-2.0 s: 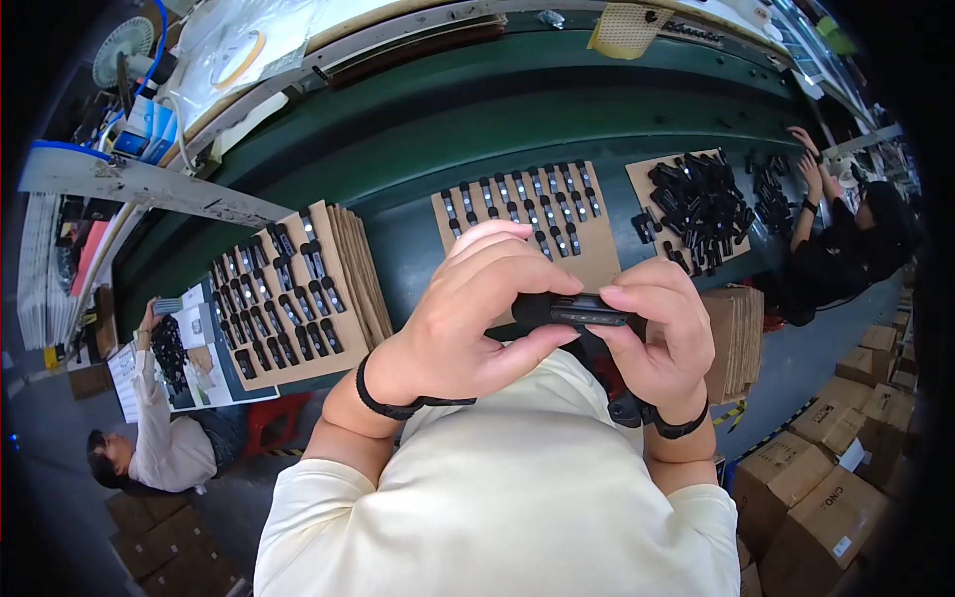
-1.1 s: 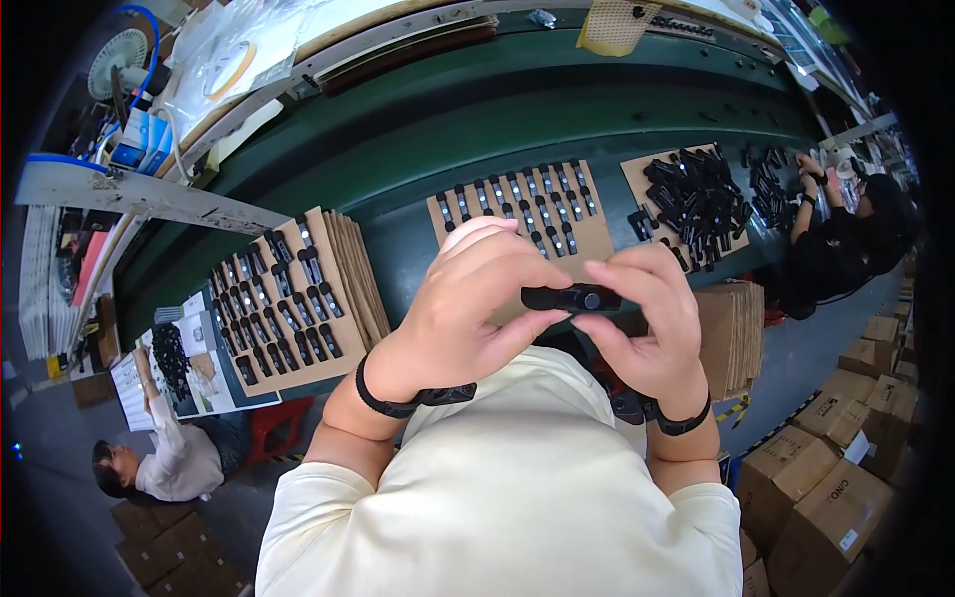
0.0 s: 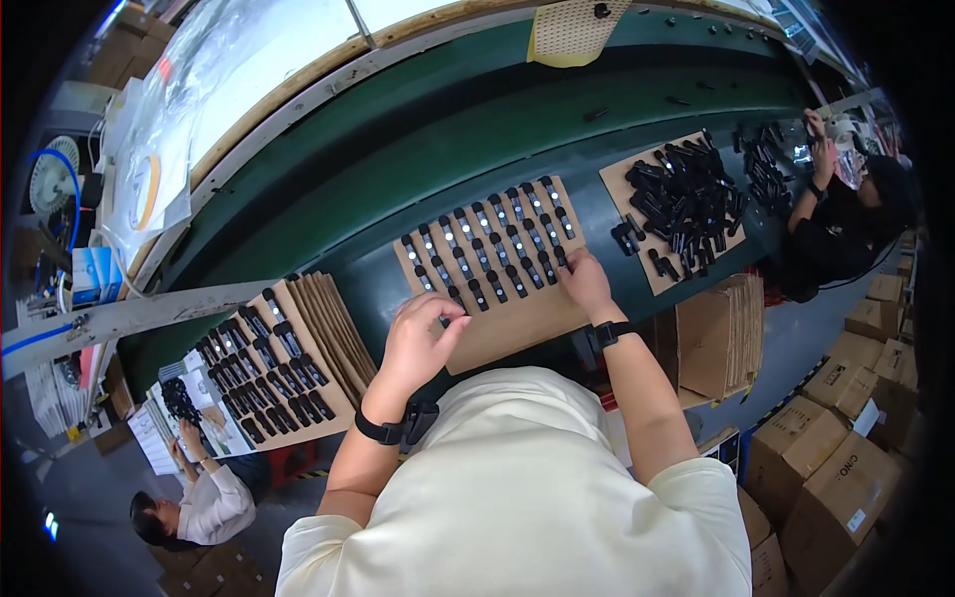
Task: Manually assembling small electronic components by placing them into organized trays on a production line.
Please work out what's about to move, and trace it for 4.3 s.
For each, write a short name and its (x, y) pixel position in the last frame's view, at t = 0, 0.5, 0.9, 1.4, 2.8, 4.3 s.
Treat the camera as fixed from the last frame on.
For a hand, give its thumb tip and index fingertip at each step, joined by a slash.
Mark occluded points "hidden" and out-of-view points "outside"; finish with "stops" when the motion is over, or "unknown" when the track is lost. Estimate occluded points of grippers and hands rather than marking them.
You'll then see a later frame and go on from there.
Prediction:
small black microphone: (595, 115) (595, 115) (581, 108) (525, 122) outside (579, 254)
left hand: (462, 322)/(454, 318) (459, 307)/(456, 301) (444, 302)/(441, 297) (446, 275)/(442, 259) (468, 433)/(453, 408) (424, 339)/(419, 328)
right hand: (560, 269)/(570, 265) (593, 211)/(599, 202) (581, 133)/(580, 117) (551, 179)/(547, 158) (511, 427)/(513, 418) (580, 257)/(589, 250)

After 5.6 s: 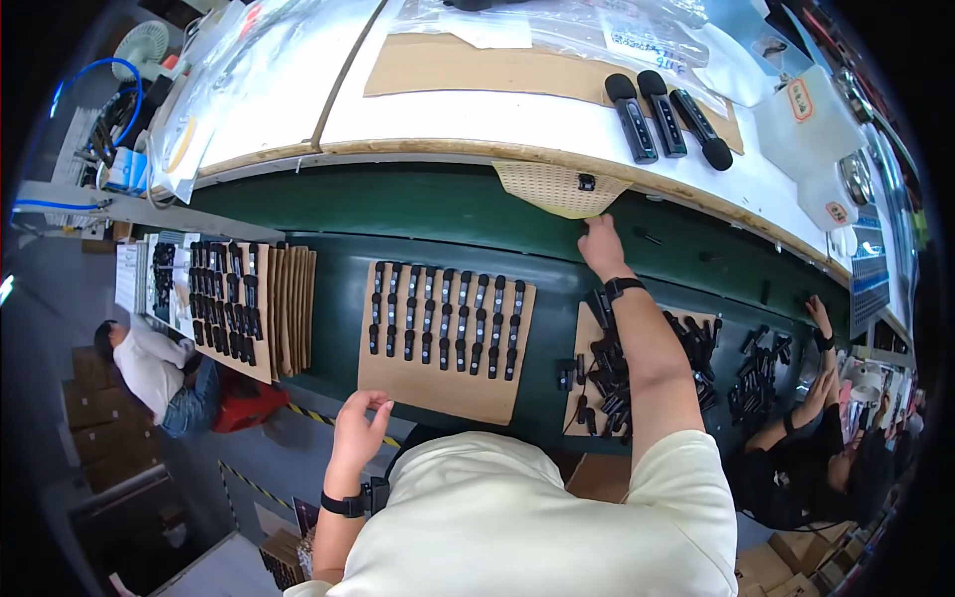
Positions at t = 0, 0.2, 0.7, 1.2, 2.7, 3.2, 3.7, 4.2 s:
small black microphone: (586, 227) (574, 236) (508, 283) (249, 574) (352, 384) (370, 368) hidden hidden
small black microphone: (648, 236) (637, 223) (531, 305) (273, 596) (312, 492) (357, 470) (320, 482) (254, 511)
left hand: (387, 406)/(382, 397) (401, 400)/(396, 390) (421, 385)/(415, 362) (405, 463)/(396, 432) (377, 363)/(375, 349) (391, 350)/(388, 342) (379, 363)/(372, 342) (332, 477)/(320, 463)
right hand: (591, 236)/(591, 221) (637, 233)/(640, 218) (559, 276)/(562, 263) (442, 451)/(434, 431) (431, 452)/(420, 433) (451, 444)/(450, 427) (417, 454)/(408, 441) (357, 477)/(340, 467)

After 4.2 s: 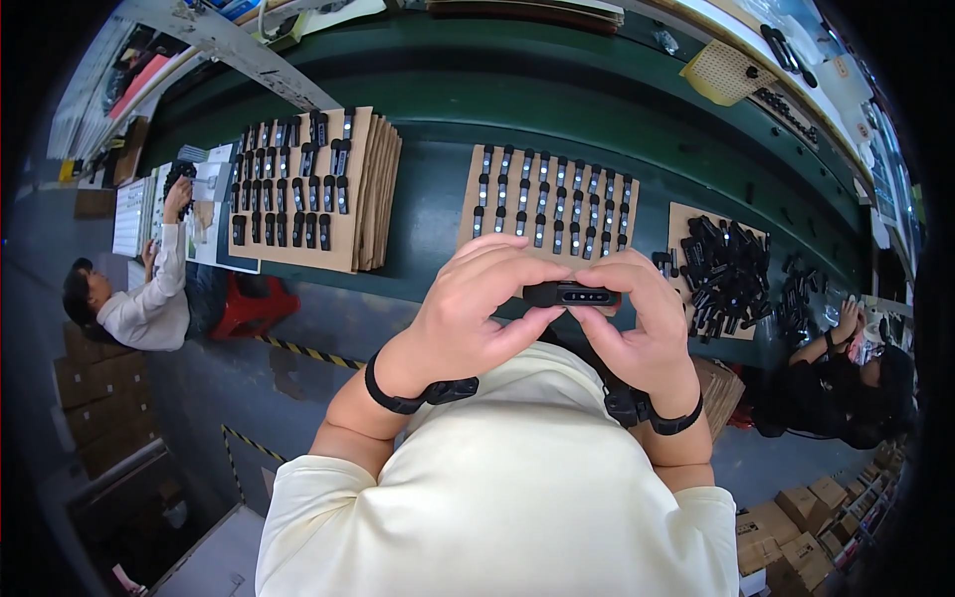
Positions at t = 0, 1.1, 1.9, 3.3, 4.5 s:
small black microphone: (571, 296) (562, 297) (528, 276) (491, 258) (491, 258)
small black microphone: hidden hidden hidden (688, 158) (632, 111)
left hand: (549, 310)/(560, 275) (561, 315)/(563, 282) (517, 291)/(515, 257) (452, 287)/(448, 283) (426, 307)/(421, 308)
right hand: (582, 307)/(587, 277) (589, 313)/(588, 283) (550, 291)/(548, 264) (541, 269)/(549, 268) (625, 124)/(628, 115)

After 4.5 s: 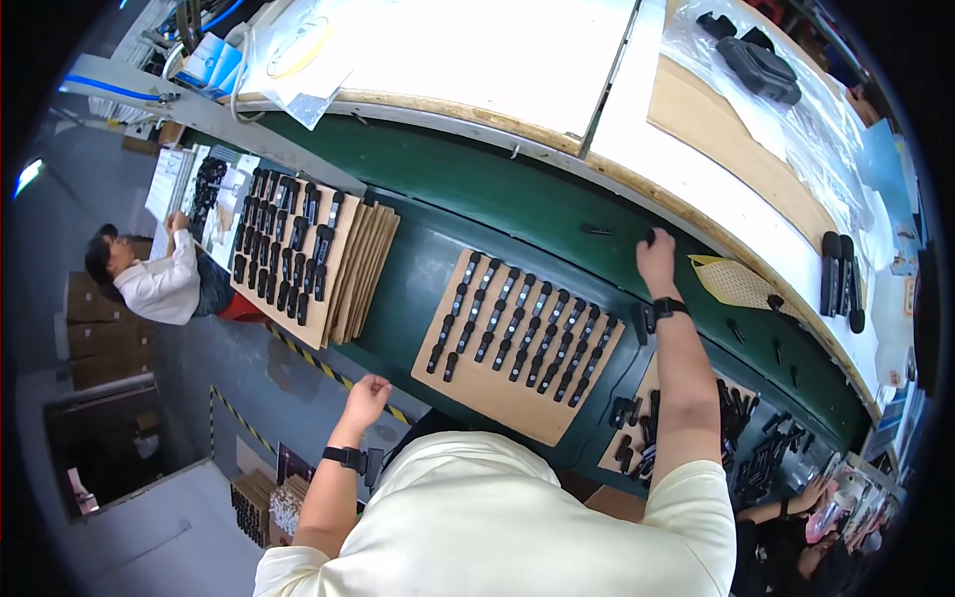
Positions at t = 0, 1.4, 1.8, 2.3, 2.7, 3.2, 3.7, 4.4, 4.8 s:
small black microphone: (595, 230) (407, 442) (372, 461) (382, 462) (395, 445) (457, 415) (486, 374) (474, 373) (474, 373)
small black microphone: (651, 237) (366, 525) (314, 546) (331, 545) (327, 516) (389, 417) (474, 389) (397, 428) (333, 477)
left hand: (388, 387)/(385, 384) (402, 449)/(402, 430) (374, 457)/(368, 447) (377, 456)/(380, 439) (394, 437)/(394, 424) (418, 389)/(422, 373) (407, 361)/(408, 354) (417, 390)/(426, 379) (395, 443)/(405, 429)
right hand: (644, 242)/(651, 232) (430, 454)/(433, 440) (397, 472)/(397, 463) (407, 470)/(411, 465) (416, 456)/(415, 447) (450, 412)/(460, 403) (484, 378)/(499, 379) (448, 415)/(462, 390) (414, 455)/(436, 430)

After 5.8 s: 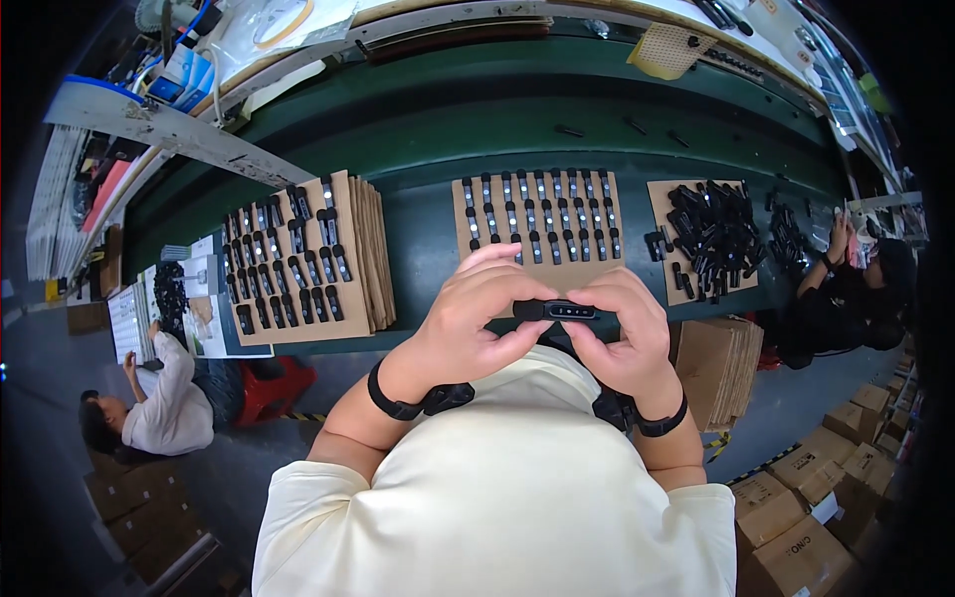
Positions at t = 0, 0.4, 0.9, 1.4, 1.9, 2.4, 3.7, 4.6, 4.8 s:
small black microphone: (555, 310) (551, 313) (550, 316) (553, 309) (550, 281) (542, 278) stops
small black microphone: (569, 131) (569, 131) (569, 131) (569, 131) (569, 131) (569, 131) hidden (475, 264) (467, 309)
small black microphone: (636, 125) (636, 125) (636, 125) (636, 125) (636, 125) (636, 125) hidden (548, 280) (547, 310)
left hand: (541, 324)/(548, 297) (548, 327)/(556, 297) (552, 327)/(559, 297) (549, 318)/(555, 294) (471, 289)/(465, 273) (435, 285)/(430, 278) (451, 159)/(446, 150) (486, 299)/(485, 266) (484, 322)/(484, 293)
right hand: (570, 322)/(577, 295) (572, 321)/(576, 296) (587, 326)/(579, 295) (580, 316)/(569, 290) (550, 290)/(556, 287) (539, 285)/(552, 282) (556, 145)/(557, 142) (513, 298)/(516, 265) (512, 327)/(517, 291)

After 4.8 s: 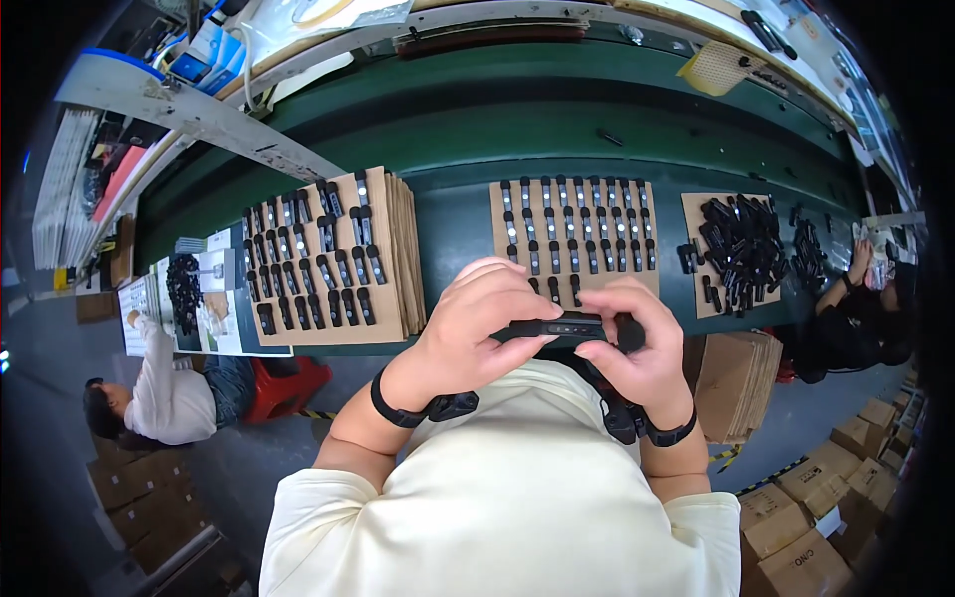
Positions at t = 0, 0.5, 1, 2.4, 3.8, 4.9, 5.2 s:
small black microphone: (552, 330) (559, 325) (594, 291) stops
small black microphone: (628, 333) (602, 347) (604, 298) (590, 315) (613, 285) stops
small black microphone: (610, 137) (610, 137) (610, 137) (610, 137) (610, 137) (555, 101) (541, 93)
small black microphone: hidden hidden hidden hidden (628, 111) (642, 133) (647, 141)
left hand: (544, 337)/(551, 308) (552, 340)/(560, 307) (508, 297)/(508, 281) (558, 328)/(553, 300) (497, 232)/(496, 225) (466, 164)/(467, 152) (526, 177)/(523, 165)
right hand: (574, 344)/(584, 308) (573, 338)/(580, 314) (591, 301)/(601, 297) (569, 328)/(581, 307) (613, 283)/(622, 277) (624, 150)/(624, 147) (640, 166)/(634, 158)

